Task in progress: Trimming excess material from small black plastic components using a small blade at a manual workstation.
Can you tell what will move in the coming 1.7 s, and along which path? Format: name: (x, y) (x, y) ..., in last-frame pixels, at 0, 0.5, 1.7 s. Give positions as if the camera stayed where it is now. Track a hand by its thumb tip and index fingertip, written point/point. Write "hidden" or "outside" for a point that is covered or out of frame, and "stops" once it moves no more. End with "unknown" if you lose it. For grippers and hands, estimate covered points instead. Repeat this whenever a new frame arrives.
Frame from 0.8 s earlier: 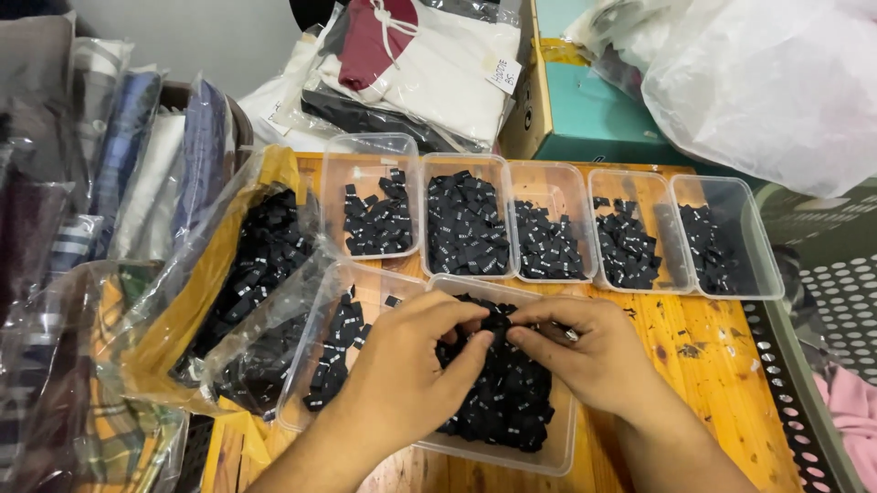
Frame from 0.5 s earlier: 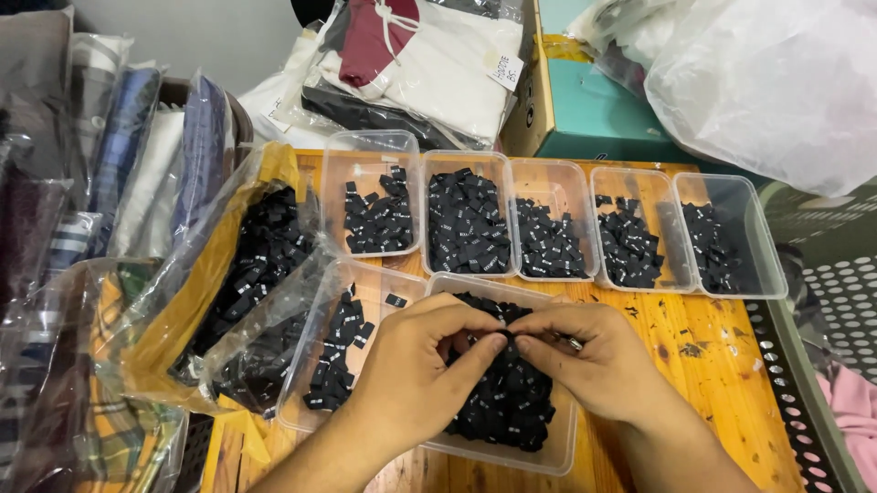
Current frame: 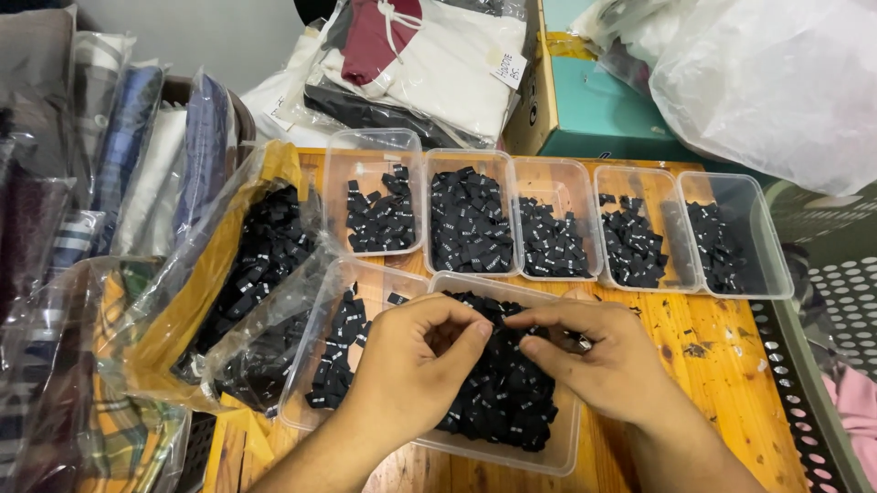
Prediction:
small black tag with white print: (493, 323) (510, 328) (515, 335)
small metal trimming blade: (573, 338) (583, 335) (556, 320)
left hand: (485, 324)/(491, 341) (514, 350)/(507, 343) (506, 345)/(512, 332)
right hand: (525, 344)/(510, 324) (528, 342)/(524, 340) (572, 337)/(553, 309)

